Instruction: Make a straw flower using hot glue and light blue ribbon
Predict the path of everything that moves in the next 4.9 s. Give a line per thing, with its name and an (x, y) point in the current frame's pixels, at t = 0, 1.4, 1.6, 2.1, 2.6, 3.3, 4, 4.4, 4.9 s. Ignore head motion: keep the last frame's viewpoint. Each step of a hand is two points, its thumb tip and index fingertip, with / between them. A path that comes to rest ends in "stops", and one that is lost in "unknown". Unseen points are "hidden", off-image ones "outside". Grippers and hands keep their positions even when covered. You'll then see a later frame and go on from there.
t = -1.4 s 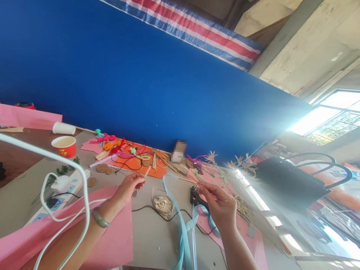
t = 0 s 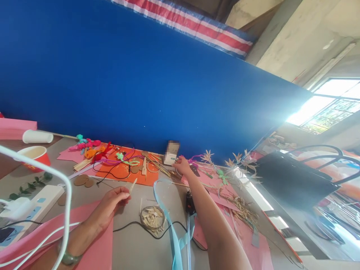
right hand: (172, 165)/(177, 156) (173, 162)/(172, 158) (173, 162)/(173, 158) (173, 160)/(173, 159) (171, 159)/(173, 159) (184, 157)/(186, 158) (168, 197)/(169, 195) (167, 216)/(171, 223) (184, 217)/(182, 225)

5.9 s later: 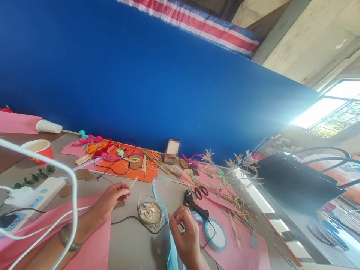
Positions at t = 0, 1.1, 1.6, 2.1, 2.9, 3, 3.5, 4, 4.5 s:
right hand: (172, 215)/(179, 229) (172, 174)/(173, 177) (172, 170)/(172, 170) (174, 171)/(171, 170) (176, 172)/(171, 169) (176, 172)/(171, 169) (176, 172)/(171, 168) (176, 171)/(172, 169) (176, 165)/(173, 160)

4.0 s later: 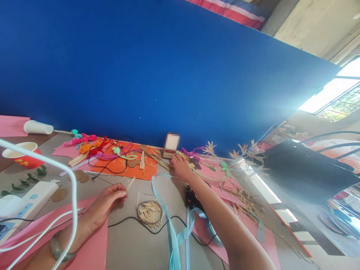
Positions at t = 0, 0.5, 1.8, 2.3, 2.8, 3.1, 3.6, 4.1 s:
right hand: (177, 166)/(172, 164) (177, 159)/(173, 155) (176, 153)/(172, 151) (178, 156)/(176, 153) (184, 160)/(180, 156) (179, 164)/(175, 159) (177, 163)/(172, 158) (171, 173)/(168, 172)

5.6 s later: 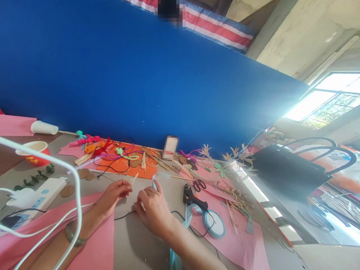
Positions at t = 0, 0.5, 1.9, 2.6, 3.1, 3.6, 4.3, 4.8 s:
right hand: (139, 204)/(139, 204) (142, 200)/(142, 201) (138, 200)/(136, 205) (134, 206)/(136, 210) (132, 209)/(138, 213) (131, 207)/(135, 210) (139, 203)/(136, 209) (138, 209)/(136, 214)

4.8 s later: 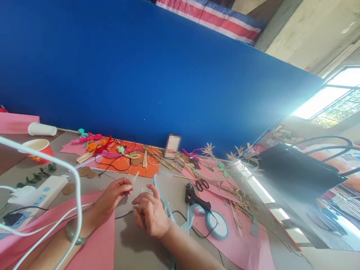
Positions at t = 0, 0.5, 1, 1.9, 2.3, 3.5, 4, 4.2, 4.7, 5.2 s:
right hand: (138, 209)/(137, 214) (135, 206)/(132, 210) (135, 213)/(131, 207) (141, 208)/(138, 213) (143, 208)/(140, 214) (140, 198)/(136, 202) (136, 201)/(135, 207) (138, 201)/(136, 206) (142, 204)/(136, 206) (143, 203)/(137, 203)

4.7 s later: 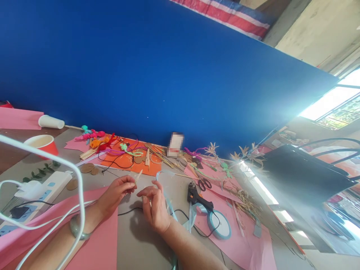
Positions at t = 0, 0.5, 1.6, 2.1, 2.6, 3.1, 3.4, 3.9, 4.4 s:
right hand: (145, 202)/(139, 204) (146, 201)/(140, 201) (143, 199)/(138, 195) (139, 197)/(136, 200) (144, 196)/(139, 199) (139, 196)/(139, 201) (141, 195)/(139, 198) (144, 194)/(140, 196) (140, 195)/(138, 200)

